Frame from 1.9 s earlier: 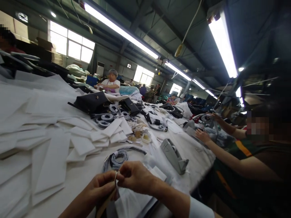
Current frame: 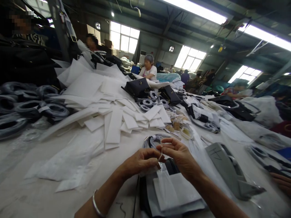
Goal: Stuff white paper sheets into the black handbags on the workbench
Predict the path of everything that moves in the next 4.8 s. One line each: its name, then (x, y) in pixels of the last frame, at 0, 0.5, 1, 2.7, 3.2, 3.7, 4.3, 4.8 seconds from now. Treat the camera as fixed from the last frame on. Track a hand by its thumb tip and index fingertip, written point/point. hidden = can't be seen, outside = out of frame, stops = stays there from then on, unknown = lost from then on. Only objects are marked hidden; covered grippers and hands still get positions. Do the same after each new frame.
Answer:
bunch of brown and white hang tags: (162, 171) (160, 164) (158, 165) (154, 156) (161, 156) (159, 163) (155, 159) (152, 158)
left hand: (160, 162)/(165, 161) (158, 153)/(154, 156) (155, 153)/(150, 156) (148, 148)/(147, 143) (150, 146)/(144, 147) (148, 148)/(139, 150) (145, 141)/(140, 145) (143, 139)/(142, 143)
right hand: (162, 146)/(163, 142) (161, 146)/(162, 140) (154, 151)/(155, 151) (149, 152)/(148, 152) (148, 150)/(149, 150) (146, 156)/(145, 153) (152, 153)/(144, 148) (143, 143)/(144, 148)

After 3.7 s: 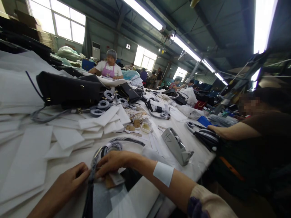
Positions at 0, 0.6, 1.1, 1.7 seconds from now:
bunch of brown and white hang tags: (114, 179) (104, 182) (100, 182) (102, 180)
left hand: (96, 169)/(83, 178) (88, 163)/(83, 170) (85, 162)/(87, 166) (87, 169)/(91, 161)
right hand: (93, 183)/(94, 177) (93, 180)/(85, 175) (84, 168)/(89, 172) (84, 169)/(89, 165)

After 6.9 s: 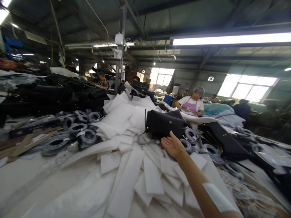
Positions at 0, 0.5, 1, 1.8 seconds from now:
black handbag with gold clasp: (165, 125) (163, 119) hidden hidden
right hand: (171, 132)/(167, 134) (179, 106)/(176, 105) outside unknown

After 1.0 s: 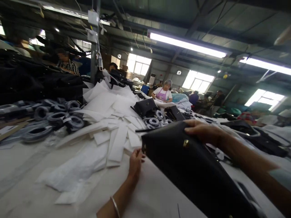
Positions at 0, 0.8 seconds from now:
black handbag with gold clasp: (193, 170) outside
left hand: (143, 149)/(144, 150) outside/(160, 213)
right hand: (181, 131)/(174, 132) (163, 216)/(155, 201)

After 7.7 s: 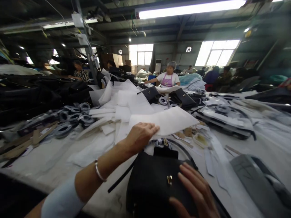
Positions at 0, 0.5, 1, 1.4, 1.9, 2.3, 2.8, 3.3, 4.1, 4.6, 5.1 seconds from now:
black handbag with gold clasp: (159, 173) outside outside (167, 210) (166, 197) stops
white paper sheet: (165, 122) (165, 166) (167, 171) (166, 169) (166, 169) (163, 169) (165, 168) (165, 170) (164, 175) (166, 173) (164, 174)
left hand: (151, 131)/(159, 127) (159, 182)/(167, 181) (162, 196)/(169, 187) (160, 201)/(164, 178) (156, 207)/(167, 197) (164, 199)/(167, 196) (163, 201)/(165, 182) (168, 205)/(169, 199) (169, 207)/(164, 203) (163, 193)/(167, 188) (161, 190)/(165, 187)

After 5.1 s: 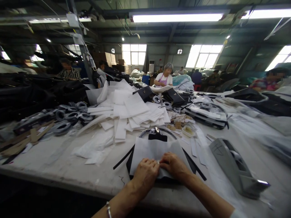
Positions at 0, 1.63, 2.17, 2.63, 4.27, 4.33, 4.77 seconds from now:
black handbag with gold clasp: (159, 168) (159, 166) (160, 166) (158, 165) (159, 168) (161, 166) (161, 158)
left hand: (156, 169)/(159, 166) (159, 157)/(158, 157) (156, 153)/(158, 149) (155, 148)/(156, 147) (164, 163)/(161, 165) (166, 166)/(162, 167) (154, 162)/(157, 159)
right hand: (161, 163)/(160, 165) (161, 163)/(160, 164) (161, 144)/(158, 146) (158, 146)/(158, 149) (162, 147)/(160, 152) stops

